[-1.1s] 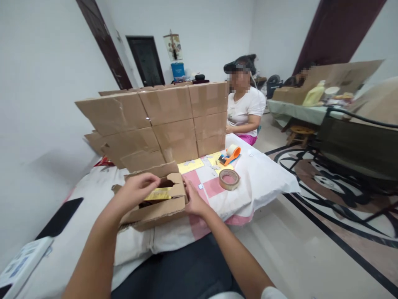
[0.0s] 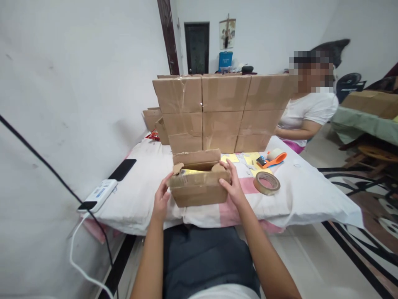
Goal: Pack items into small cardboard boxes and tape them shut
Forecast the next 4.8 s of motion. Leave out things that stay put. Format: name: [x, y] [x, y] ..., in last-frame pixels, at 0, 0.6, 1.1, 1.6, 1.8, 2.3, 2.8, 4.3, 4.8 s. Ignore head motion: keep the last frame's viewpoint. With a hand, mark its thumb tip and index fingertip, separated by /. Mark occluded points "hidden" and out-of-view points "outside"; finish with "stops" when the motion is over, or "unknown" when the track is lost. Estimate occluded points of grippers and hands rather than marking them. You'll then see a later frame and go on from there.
orange and blue tape dispenser: [271, 159] [271, 159] [271, 159] [271, 157] [272, 156] [258, 166] [254, 180] [251, 184] [259, 191]
left hand: [170, 190]/[171, 174] [179, 181]/[187, 173] [208, 188]/[204, 172] [206, 186]/[202, 174] [206, 186]/[202, 173] [224, 184]/[225, 176] [254, 202]/[260, 211] [250, 215]/[253, 227] [258, 224]/[255, 238]
right hand: [221, 180]/[227, 160] [225, 168]/[221, 167] [232, 168]/[226, 163] unknown

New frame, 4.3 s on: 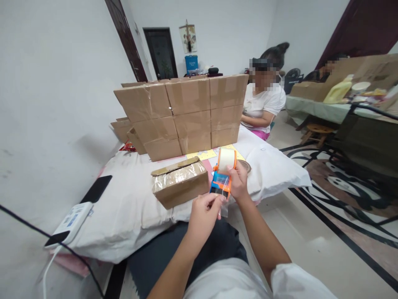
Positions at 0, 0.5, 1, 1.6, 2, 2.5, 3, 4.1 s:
orange and blue tape dispenser: [224, 172] [231, 176] [230, 179] [232, 180] [232, 180] [234, 182] [234, 183] [232, 188]
left hand: [223, 196]/[227, 206] [228, 201]/[229, 213] [225, 203]/[226, 213] [222, 204]/[219, 212] [220, 201]/[219, 211] [224, 201]/[220, 212] [224, 200]/[220, 211] [230, 207]/[224, 213]
right hand: [228, 166]/[222, 165] [235, 167]/[231, 172] [233, 171]/[228, 175] [235, 173]/[229, 174] [238, 172]/[232, 171] [241, 168]/[233, 170] [241, 167]/[235, 170] unknown

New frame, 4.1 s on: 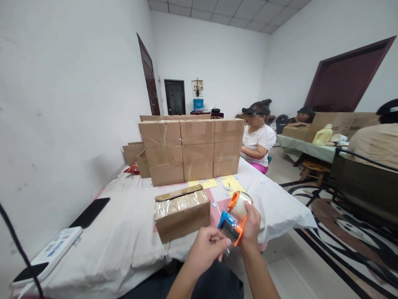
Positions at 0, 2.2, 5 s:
orange and blue tape dispenser: [235, 218] [232, 217] [214, 184]
left hand: [233, 240]/[227, 248] [223, 233]/[223, 246] [187, 217]/[191, 212]

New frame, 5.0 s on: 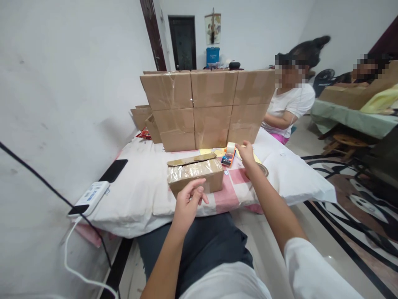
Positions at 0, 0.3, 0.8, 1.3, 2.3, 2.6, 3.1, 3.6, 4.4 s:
small cardboard box: [195, 173] [195, 173] [195, 183] [196, 176] [198, 178] [199, 179] [199, 178] [199, 177] [200, 175]
left hand: [202, 187]/[205, 181] [202, 189]/[206, 180] [194, 179]/[184, 160] [193, 180]/[193, 167] [199, 180]/[197, 170] [198, 180]/[198, 169] [199, 180]/[197, 171] [199, 179]/[196, 170] [198, 181]/[203, 173]
right hand: [234, 145]/[238, 143] [207, 188]/[208, 194] [198, 163]/[199, 169] [194, 162]/[197, 166] [199, 162]/[199, 164] [198, 163]/[196, 162] [199, 171]/[198, 167] [206, 177]/[202, 166] [215, 187]/[219, 151]

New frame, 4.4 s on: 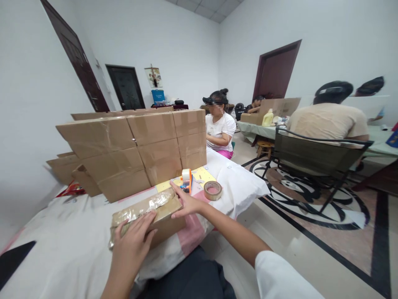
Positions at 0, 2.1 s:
red snack packet: [72, 190] [75, 179]
left hand: [151, 226]/[156, 213] [76, 178]/[76, 178]
right hand: [172, 224]/[170, 182] [72, 179]/[82, 167]

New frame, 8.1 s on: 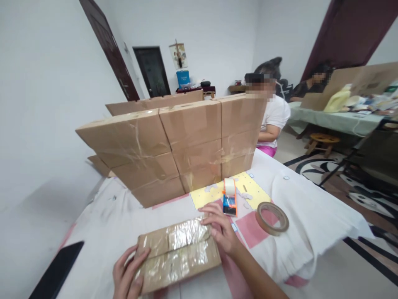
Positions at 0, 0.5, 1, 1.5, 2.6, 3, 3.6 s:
small cardboard box: [178, 253] [179, 254] [180, 251] [179, 247] [163, 245] stops
orange and blue tape dispenser: [229, 198] [229, 198] [228, 198] [226, 196] [225, 201] [228, 205] [223, 207]
right hand: [208, 231]/[201, 227] [207, 224]/[199, 211] [229, 196]/[232, 185] [228, 192]/[229, 188] [225, 191]/[222, 192] [228, 189]/[233, 202] unknown

